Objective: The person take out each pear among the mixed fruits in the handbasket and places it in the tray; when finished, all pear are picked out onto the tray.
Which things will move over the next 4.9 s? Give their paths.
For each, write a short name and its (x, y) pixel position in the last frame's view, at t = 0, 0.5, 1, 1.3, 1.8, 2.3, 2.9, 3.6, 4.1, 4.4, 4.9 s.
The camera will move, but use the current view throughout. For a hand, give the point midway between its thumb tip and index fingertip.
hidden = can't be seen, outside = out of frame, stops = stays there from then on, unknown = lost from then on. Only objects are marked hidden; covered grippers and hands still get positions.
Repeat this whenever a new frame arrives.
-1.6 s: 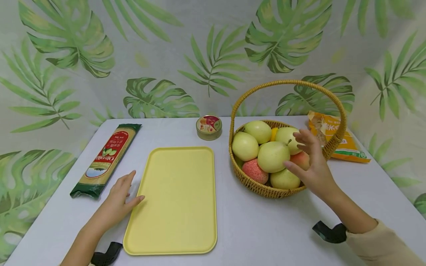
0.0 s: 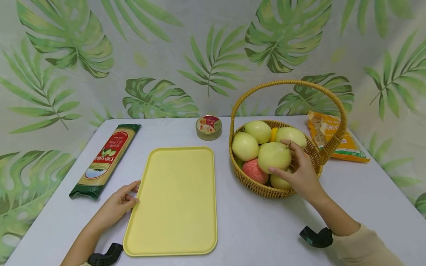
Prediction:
pale green pear: (274, 157) (259, 158) (198, 153) (183, 157) (176, 159) (171, 154) stops
right hand: (277, 154) (264, 157) (204, 150) (185, 153) (180, 156) (180, 153) (181, 150) (227, 146) (272, 138) (282, 133) (290, 129)

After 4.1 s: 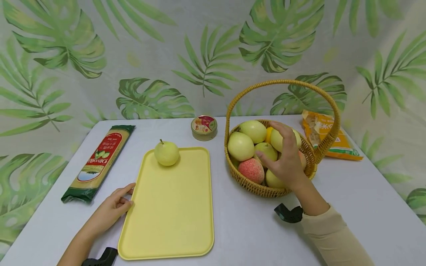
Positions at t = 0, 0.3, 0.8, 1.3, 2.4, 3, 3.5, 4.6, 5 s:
pale green pear: (286, 140) (286, 140) (286, 140) (285, 140) (282, 141) (236, 147) (196, 152) (190, 153) (189, 152)
right hand: (267, 138) (277, 132) (285, 129) (286, 130) (281, 135) (239, 144) (198, 149) (194, 149) (194, 146)

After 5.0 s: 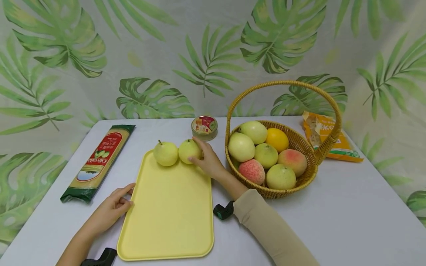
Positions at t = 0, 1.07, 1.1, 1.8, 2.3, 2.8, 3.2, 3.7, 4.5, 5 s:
pale green pear: (242, 147) (242, 147) (242, 147) (242, 147) (240, 146) (239, 148) (240, 149) (240, 149) (198, 160) (171, 166)
right hand: (194, 147) (229, 144) (229, 144) (236, 141) (239, 141) (239, 144) (239, 145) (239, 145) (201, 157) (175, 164)

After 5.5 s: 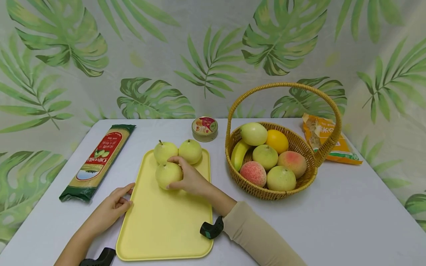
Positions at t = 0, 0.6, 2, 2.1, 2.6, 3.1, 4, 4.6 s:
right hand: (171, 172) (167, 173) (251, 129) (253, 126) (254, 123) (252, 127) (252, 130) (253, 126)

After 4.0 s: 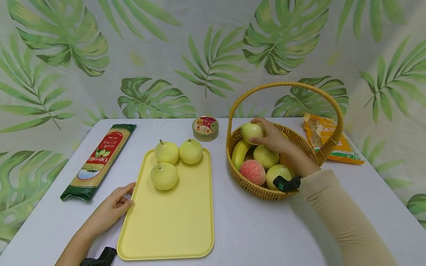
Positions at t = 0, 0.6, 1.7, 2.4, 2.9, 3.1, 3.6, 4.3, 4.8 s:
pale green pear: (253, 133) (253, 131) (214, 158) (195, 171) (190, 173) stops
right hand: (252, 130) (254, 126) (218, 153) (197, 166) (194, 168) (194, 168) (195, 166) (242, 158) (267, 150)

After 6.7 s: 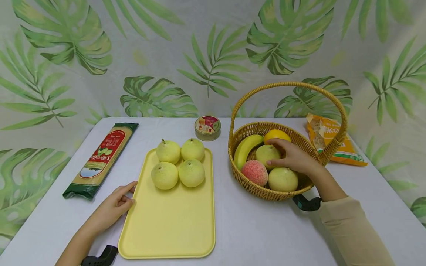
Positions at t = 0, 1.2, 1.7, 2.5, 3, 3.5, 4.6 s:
speckled green pear: (268, 156) (269, 154) (270, 147) (199, 194) (179, 206) (171, 208) (162, 204)
right hand: (268, 152) (270, 151) (271, 145) (200, 191) (178, 202) (173, 204) (218, 187)

